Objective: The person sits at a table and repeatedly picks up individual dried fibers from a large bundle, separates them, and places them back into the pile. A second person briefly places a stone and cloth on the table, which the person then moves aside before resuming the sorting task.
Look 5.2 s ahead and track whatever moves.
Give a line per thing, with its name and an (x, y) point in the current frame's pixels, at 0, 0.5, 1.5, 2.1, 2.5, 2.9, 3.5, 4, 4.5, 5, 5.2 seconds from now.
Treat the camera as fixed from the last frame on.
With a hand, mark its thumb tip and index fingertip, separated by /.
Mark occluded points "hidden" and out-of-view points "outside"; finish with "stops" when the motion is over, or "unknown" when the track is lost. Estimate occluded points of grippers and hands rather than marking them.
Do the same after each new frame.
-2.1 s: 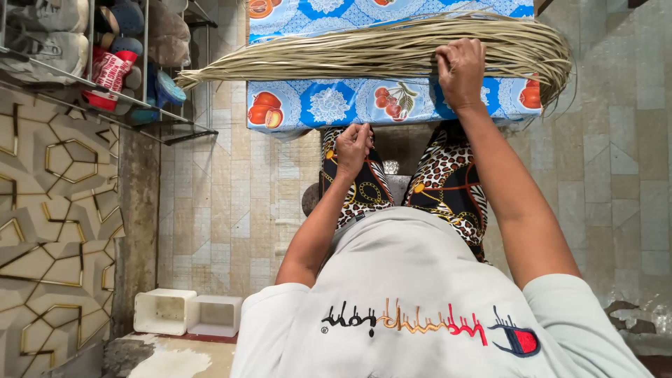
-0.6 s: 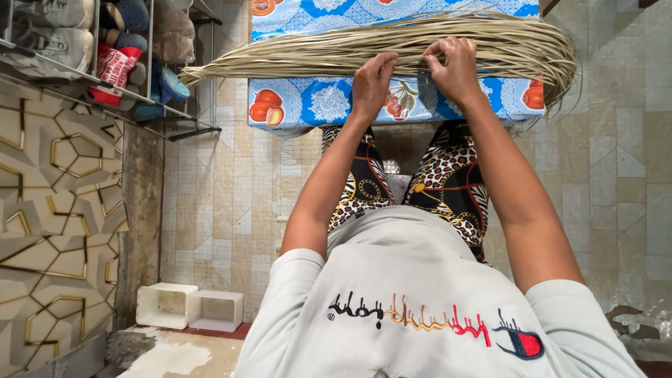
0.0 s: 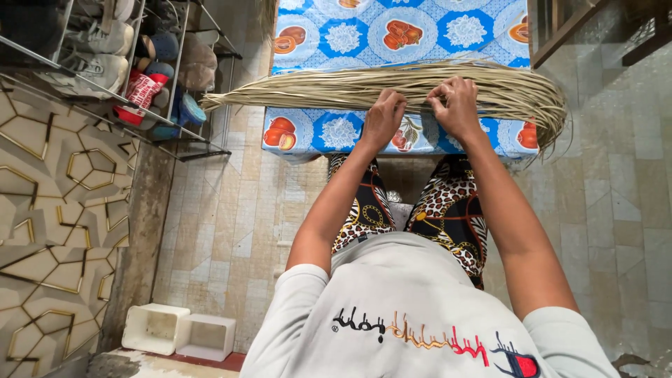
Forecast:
thin dried fiber strands: hidden hidden hidden (416, 103) (424, 102) (430, 102) (439, 103) (434, 99) (442, 90) (453, 76) (405, 82)
left hand: (405, 105)/(405, 101) (402, 105)/(405, 104) (405, 104)/(406, 102) (397, 99)/(399, 102) (391, 98)/(394, 100) (378, 99)/(382, 101) (363, 89)/(366, 93) (367, 86)/(366, 91) (384, 75)/(386, 77) (445, 73)/(441, 72) (348, 62)/(354, 59)
right hand: (428, 101)/(432, 98) (428, 106)/(430, 103) (419, 107)/(420, 106) (429, 102)/(433, 106) (454, 103)/(454, 104) (481, 101)/(481, 104) (523, 99)/(529, 100) (528, 98)/(531, 100) (501, 102)/(502, 102) (483, 99)/(489, 98) (482, 101)/(479, 103)

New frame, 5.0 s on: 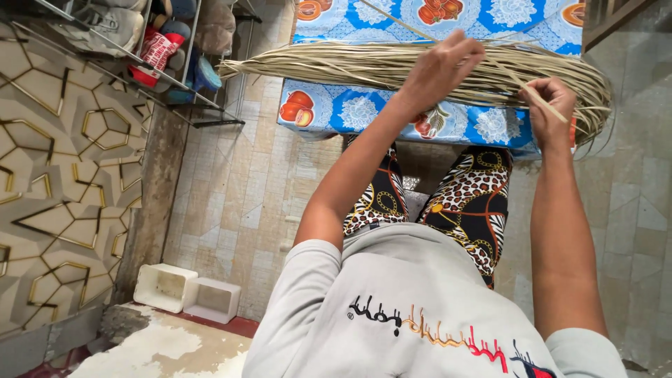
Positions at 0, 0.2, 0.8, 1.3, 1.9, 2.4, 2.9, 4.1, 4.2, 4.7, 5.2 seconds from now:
thin dried fiber strands: (488, 60) (434, 62) (461, 102) (462, 104) (468, 94) (473, 89) (471, 92) (456, 78) (455, 77) (453, 106) (463, 110)
left hand: (480, 56)/(477, 54) (374, 35)/(381, 32) (452, 107)/(462, 94) (453, 104)/(450, 108) (418, 80)/(417, 86) (414, 83)/(414, 81) (412, 84)/(413, 82) (321, 47)/(320, 50) (312, 46)/(312, 51) (440, 94)/(441, 96) (458, 111)/(455, 110)
right hand: (518, 88)/(525, 87) (516, 90)/(513, 92) (468, 103)/(463, 104) (474, 106)/(471, 109) (529, 95)/(527, 104) (537, 90)/(538, 90) (535, 93)/(537, 94) (613, 96)/(606, 98) (622, 94)/(614, 99) (489, 91)/(489, 71) (463, 115)/(465, 114)

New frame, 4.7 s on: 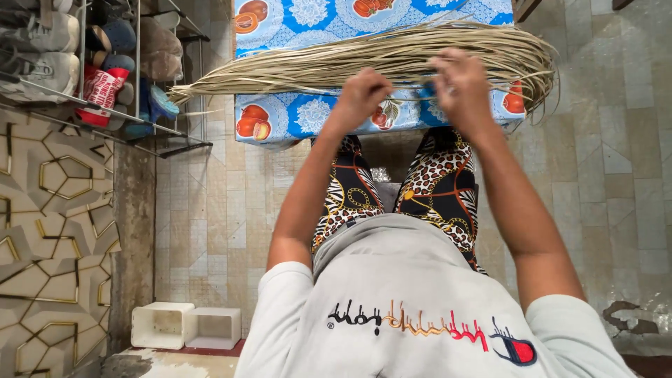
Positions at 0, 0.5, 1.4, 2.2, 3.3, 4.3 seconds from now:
thin dried fiber strands: (404, 99) (415, 101) (383, 97) (408, 88) (381, 93) (375, 97)
left hand: (390, 89)/(390, 91) (411, 103)/(407, 102) (288, 59)/(291, 63) (338, 85)/(337, 81) (276, 65)/(285, 80) (271, 69)/(279, 89)
right hand: (435, 78)/(431, 59) (416, 105)/(418, 104) (474, 99)/(474, 106) (485, 109)/(487, 114) (491, 117)/(494, 120) (480, 111)/(482, 113)

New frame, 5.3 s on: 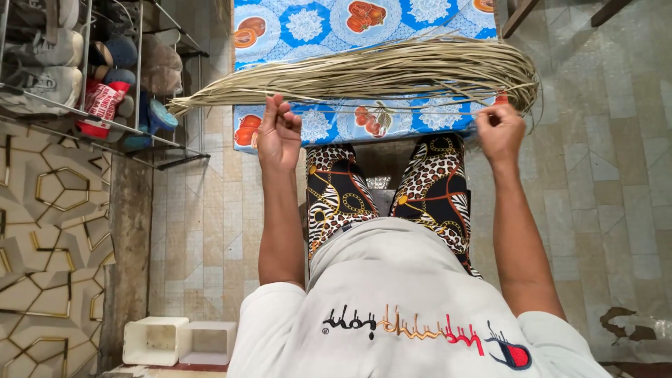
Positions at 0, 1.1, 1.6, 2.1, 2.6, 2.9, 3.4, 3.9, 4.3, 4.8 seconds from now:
thin dried fiber strands: (383, 107) (432, 146) (428, 162) (422, 160) (423, 175) (428, 166) (412, 153) (410, 151) (412, 150) (417, 145)
left hand: (270, 100)/(280, 97) (363, 201)/(363, 206) (338, 204)/(340, 206) (320, 206)/(323, 209) (330, 211)/(332, 209) (331, 207)/(334, 206) (318, 218)/(318, 223) (306, 214)/(309, 214) (306, 208)/(309, 207) (306, 218)/(308, 221)
right hand: (480, 113)/(476, 110) (519, 58)/(497, 63) (526, 91)/(513, 94) (527, 87)/(514, 93) (529, 84)/(513, 87) (526, 77)/(512, 78) (507, 58)/(488, 58) (502, 51)/(485, 50) (512, 48)/(493, 47) (533, 36)/(511, 34)

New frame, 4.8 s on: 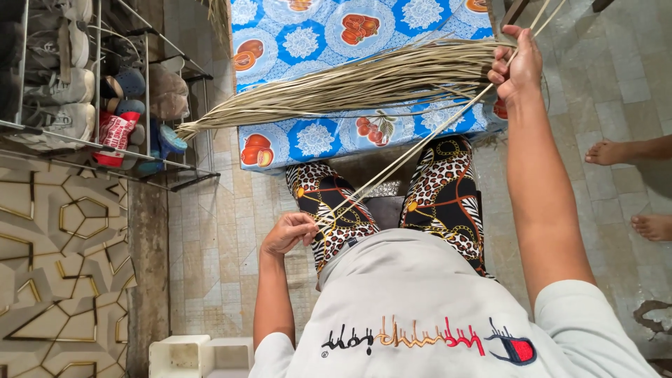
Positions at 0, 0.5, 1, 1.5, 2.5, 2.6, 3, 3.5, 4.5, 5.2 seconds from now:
thin dried fiber strands: (420, 146) (420, 136) (419, 139) (437, 123) (452, 120) (451, 121) (456, 120) (441, 117) (428, 104) (416, 106)
left hand: (315, 226)/(317, 229) (306, 214)/(310, 214) (309, 212)/(313, 212) (324, 193)/(325, 190) (345, 180)/(345, 182) (345, 179)/(345, 182) (347, 174)/(347, 177) (331, 155)/(329, 162) (294, 128)/(292, 135) (307, 117)/(305, 124)
right hand: (528, 29)/(505, 28) (540, 26)/(518, 25) (528, 30)/(508, 28) (372, 185)/(369, 188) (349, 179)/(347, 173) (350, 177)/(348, 173) (350, 170)/(349, 168) (384, 136)/(382, 137) (460, 91)/(460, 95) (466, 116)/(463, 121)

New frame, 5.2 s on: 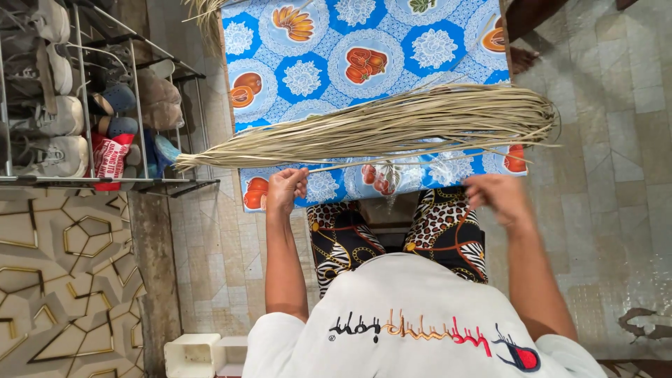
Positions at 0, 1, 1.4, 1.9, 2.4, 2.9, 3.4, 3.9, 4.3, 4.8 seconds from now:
thin dried fiber strands: (420, 159) (448, 176) (442, 171) (413, 158) (437, 155) (445, 155) stops
left hand: (307, 169)/(305, 174) (357, 190)/(354, 194) (337, 182)/(335, 187) (323, 167)/(322, 171) (345, 163)/(344, 166) (346, 164)/(346, 168) (344, 156)/(343, 160) stops
right hand: (472, 177)/(468, 180) (371, 189)/(367, 186) (401, 175)/(398, 176) (438, 152)/(438, 154) (462, 150)/(463, 154) stops

